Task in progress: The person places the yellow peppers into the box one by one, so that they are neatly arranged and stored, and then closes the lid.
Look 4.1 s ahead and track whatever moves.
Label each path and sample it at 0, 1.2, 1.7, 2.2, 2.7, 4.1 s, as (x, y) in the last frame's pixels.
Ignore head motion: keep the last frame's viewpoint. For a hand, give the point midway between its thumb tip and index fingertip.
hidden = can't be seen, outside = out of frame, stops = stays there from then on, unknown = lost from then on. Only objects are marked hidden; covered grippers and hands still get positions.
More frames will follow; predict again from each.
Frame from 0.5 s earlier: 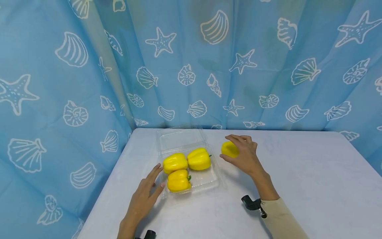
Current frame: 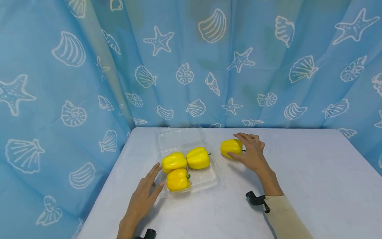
yellow bell pepper: (232, 149) (232, 148) (234, 146) (233, 145) (231, 145) (218, 153)
right hand: (233, 144) (236, 145) (238, 144) (238, 142) (236, 143) (223, 150)

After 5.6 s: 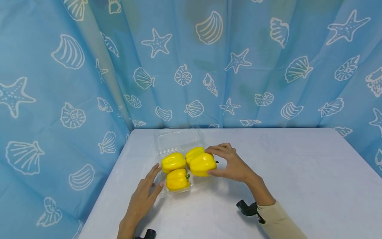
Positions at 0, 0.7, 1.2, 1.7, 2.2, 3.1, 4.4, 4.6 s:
right hand: (209, 160) (208, 164) (208, 165) (207, 166) (206, 166) (216, 150) (211, 141) (210, 140)

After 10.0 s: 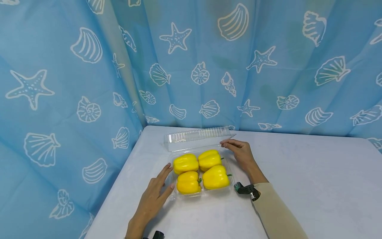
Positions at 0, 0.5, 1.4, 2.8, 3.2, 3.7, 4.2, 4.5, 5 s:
clear plastic box with hinged lid: (200, 161) (200, 161) (200, 167) (201, 172) stops
right hand: (225, 142) (226, 141) (227, 142) (226, 145) (228, 149) (230, 153) (231, 158) (232, 160) (234, 164)

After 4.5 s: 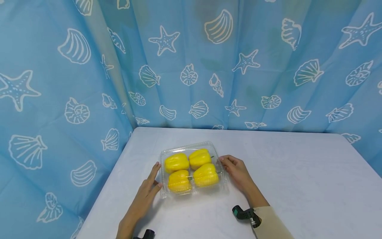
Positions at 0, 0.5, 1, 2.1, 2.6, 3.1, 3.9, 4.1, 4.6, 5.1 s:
left hand: (165, 170) (165, 170) (166, 170) (165, 170) (166, 170) (166, 171) (165, 170) (165, 170) (165, 170) (165, 180)
right hand: (221, 157) (223, 161) (225, 167) (227, 176) (226, 179) (226, 182) (227, 167) (227, 168) (224, 170) (224, 170)

